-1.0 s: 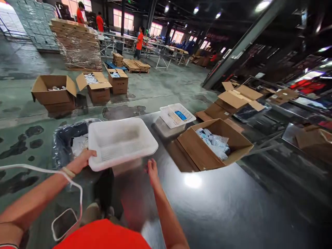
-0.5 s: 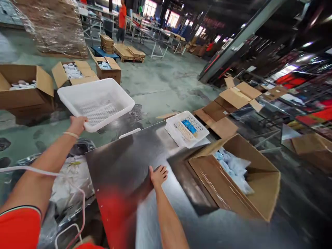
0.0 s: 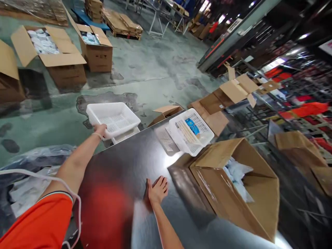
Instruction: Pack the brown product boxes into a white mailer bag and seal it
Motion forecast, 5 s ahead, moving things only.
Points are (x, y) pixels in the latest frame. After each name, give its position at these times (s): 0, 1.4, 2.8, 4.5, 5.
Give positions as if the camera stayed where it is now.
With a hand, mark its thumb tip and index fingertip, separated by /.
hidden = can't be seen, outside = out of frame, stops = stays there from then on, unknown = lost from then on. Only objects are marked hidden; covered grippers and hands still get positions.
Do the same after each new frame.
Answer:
large white perforated basket: (190, 133) (165, 157) (160, 167) stops
small white basket with blue packets and rubber bands: (192, 129) (179, 152) outside outside outside
bunch of white shipping labels: hidden (152, 166) (152, 166) (148, 176) (151, 180)
left hand: (107, 128)/(100, 124) (123, 159)/(124, 142) (154, 185)/(156, 158) unknown
right hand: (148, 176)/(160, 175) (150, 183)/(148, 180) outside (159, 182)/(157, 164) (157, 186)/(155, 180)

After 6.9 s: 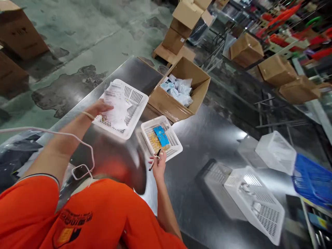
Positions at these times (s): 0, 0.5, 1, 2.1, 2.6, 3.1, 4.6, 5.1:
bunch of white shipping labels: hidden (125, 160) (132, 165) (135, 163) stops
black and white marker pen: (155, 160) (143, 166) (151, 169) (150, 169) (146, 169) (153, 175) hidden (140, 171)
right hand: (154, 155)/(157, 151) (142, 166)/(139, 168) (149, 171)/(154, 164) (143, 160)/(142, 169) (140, 160)/(138, 168) (152, 164)/(145, 171) unknown

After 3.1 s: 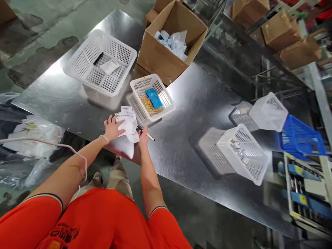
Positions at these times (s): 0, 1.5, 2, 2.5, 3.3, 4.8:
black and white marker pen: (147, 134) hidden (134, 133) stops
left hand: (124, 130)/(123, 122) (124, 132)/(125, 122) (124, 132)/(124, 122) (123, 132)/(124, 122) (108, 127)/(109, 121) (125, 133)/(127, 125)

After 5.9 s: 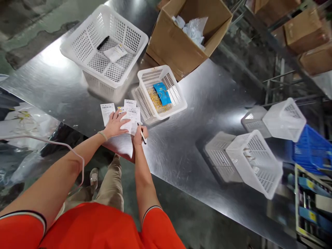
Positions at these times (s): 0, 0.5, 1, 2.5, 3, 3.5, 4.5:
black and white marker pen: (142, 134) (142, 132) (144, 132) (139, 132) (140, 132) (148, 131) (138, 145)
white shipping label: (108, 113) (108, 113) (108, 113) (108, 113) (108, 113) (108, 113) (97, 105)
left hand: (126, 130)/(129, 121) (119, 128)/(125, 125) (127, 127)/(132, 126) (126, 128)/(130, 127) (126, 128)/(130, 127) (128, 127)/(129, 127) (97, 115)/(97, 110)
right hand: (140, 125)/(138, 130) (140, 124)/(140, 126) (143, 124)/(139, 128) (136, 123)/(135, 131) (138, 124)/(136, 131) (150, 122)/(145, 124) (133, 133)/(135, 132)

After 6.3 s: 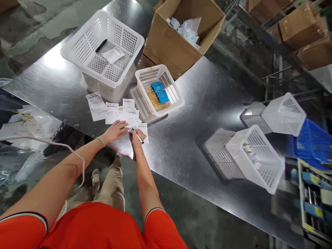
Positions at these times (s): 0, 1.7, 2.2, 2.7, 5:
black and white marker pen: (138, 137) (147, 133) (143, 122) hidden (143, 117)
left hand: (124, 132)/(128, 130) (127, 101)/(128, 104) (95, 117)/(100, 119) (122, 119)/(128, 117) (124, 119)/(127, 118)
right hand: (135, 129)/(134, 136) (141, 123)/(138, 128) (138, 113)/(136, 120) unknown

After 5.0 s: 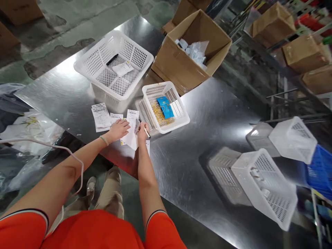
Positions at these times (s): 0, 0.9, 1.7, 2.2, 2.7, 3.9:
black and white marker pen: (146, 131) (126, 153) (146, 158) (145, 156) (152, 170) hidden
long white shipping label strip: hidden (125, 135) (130, 140) (133, 145) (133, 145) (166, 150)
left hand: (127, 131)/(130, 129) (94, 130)/(96, 131) (128, 144)/(123, 136) (131, 150)/(128, 144) (131, 129)/(127, 129) (131, 156)/(134, 156)
right hand: (141, 119)/(139, 125) (126, 147)/(124, 147) (136, 148)/(142, 150) (134, 150)/(141, 150) (141, 163)/(147, 163) unknown

